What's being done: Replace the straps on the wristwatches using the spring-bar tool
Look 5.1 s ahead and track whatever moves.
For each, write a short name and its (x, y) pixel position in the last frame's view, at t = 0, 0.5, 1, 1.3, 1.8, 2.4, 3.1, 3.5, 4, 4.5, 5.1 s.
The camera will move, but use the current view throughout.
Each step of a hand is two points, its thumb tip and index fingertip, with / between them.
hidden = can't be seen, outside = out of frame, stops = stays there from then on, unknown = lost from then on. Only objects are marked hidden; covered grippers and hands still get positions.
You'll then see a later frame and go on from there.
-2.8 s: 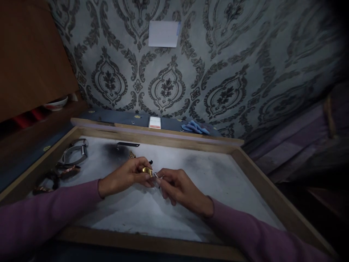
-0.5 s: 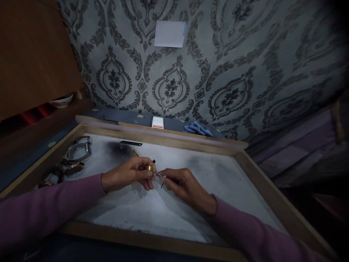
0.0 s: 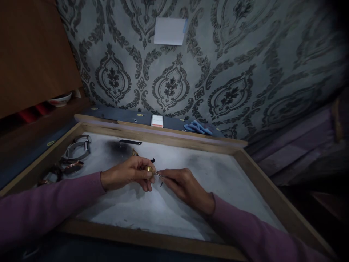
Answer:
gold watch case: (149, 170) (148, 171) (148, 172) (148, 172) (148, 171) (148, 176) (160, 163) (168, 166) (167, 164) (162, 161) (160, 163)
black strap with gold buckle: (143, 159) (143, 159) (143, 159) (143, 159) (143, 159) (143, 159) (143, 159) (143, 159) (148, 158) (145, 150) (143, 157)
left hand: (158, 174)/(155, 177) (158, 177)/(155, 179) (157, 178)/(155, 179) (157, 178)/(154, 179) (158, 176)/(155, 179) (153, 181)/(154, 183) (167, 171)/(167, 163) (153, 160)/(154, 154) (154, 162)/(153, 166) (153, 151)/(150, 156) (153, 159)/(150, 166)
right hand: (160, 178)/(153, 181) (160, 179)/(154, 184) (159, 179)/(153, 184) (158, 179)/(155, 185) (160, 179)/(154, 184) (169, 173)/(170, 179) (166, 166)/(159, 167) (165, 165)/(165, 162) (162, 161)/(164, 163) (162, 158)/(160, 160) (159, 161)/(158, 162)

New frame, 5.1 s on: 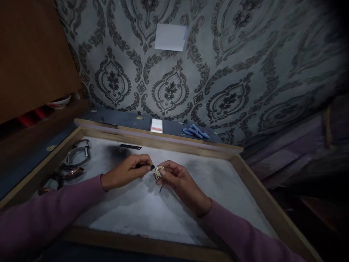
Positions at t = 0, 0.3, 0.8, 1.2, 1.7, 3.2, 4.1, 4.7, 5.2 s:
black strap with gold buckle: (143, 166) (142, 169) (143, 171) (143, 172) (143, 171) (143, 175) (145, 174) (143, 172) (140, 170)
left hand: (153, 168)/(150, 174) (151, 169)/(149, 175) (150, 171)/(148, 177) (150, 170)/(148, 177) (150, 171)/(147, 177) (148, 173)/(146, 178) (148, 174)/(147, 180) (150, 173)/(148, 178) (144, 172)/(146, 175)
right hand: (158, 170)/(157, 170) (158, 172)/(158, 171) (155, 175)/(158, 172) (155, 176)/(157, 172) (155, 176)/(157, 173) (153, 177)/(154, 176) (153, 178)/(154, 178) (155, 178)/(156, 175) (161, 171)/(159, 170)

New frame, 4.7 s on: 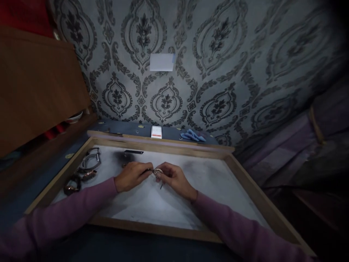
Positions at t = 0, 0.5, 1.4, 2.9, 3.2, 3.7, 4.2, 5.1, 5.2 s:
right hand: (156, 174)/(157, 173) (160, 168)/(160, 169) (157, 171)/(161, 177) (156, 166)/(157, 171) (155, 169)/(157, 174) stops

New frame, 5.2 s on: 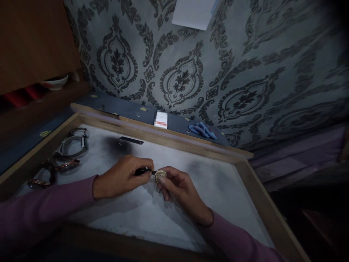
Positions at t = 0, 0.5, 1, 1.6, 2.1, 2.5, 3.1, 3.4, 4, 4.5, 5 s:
right hand: (158, 177)/(156, 180) (157, 180)/(155, 182) (157, 180)/(153, 182) (156, 182)/(151, 182) (156, 182)/(151, 183) (155, 182)/(150, 183) (155, 182)/(151, 183) (154, 183)/(149, 183) (156, 182)/(151, 179) (155, 182)/(153, 180) (154, 184)/(153, 183)

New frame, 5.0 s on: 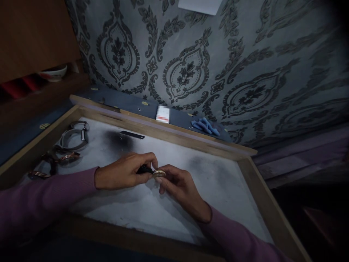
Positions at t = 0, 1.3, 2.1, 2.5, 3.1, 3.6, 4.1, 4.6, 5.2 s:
gold watch case: (159, 174) (162, 176) (159, 179) (159, 181) (161, 186) (163, 185) (166, 180) (163, 181) (162, 181)
black strap with gold buckle: (143, 170) (143, 175) (139, 186) (137, 191) (137, 187) (138, 185) (146, 173) stops
left hand: (151, 175)/(155, 173) (154, 170)/(156, 175) (154, 182)/(150, 181) (152, 180)/(150, 181) (154, 182)/(150, 183) (158, 179)/(152, 182) (156, 183)/(148, 181) (156, 180)/(151, 184) (153, 180)/(148, 183)
right hand: (155, 179)/(154, 177) (155, 180)/(157, 179) (151, 185)/(154, 182) (153, 185)/(156, 186) (156, 188)/(158, 189) (154, 190)/(156, 184) (155, 184)/(158, 183) (155, 180)/(157, 180) (157, 179)/(157, 183)

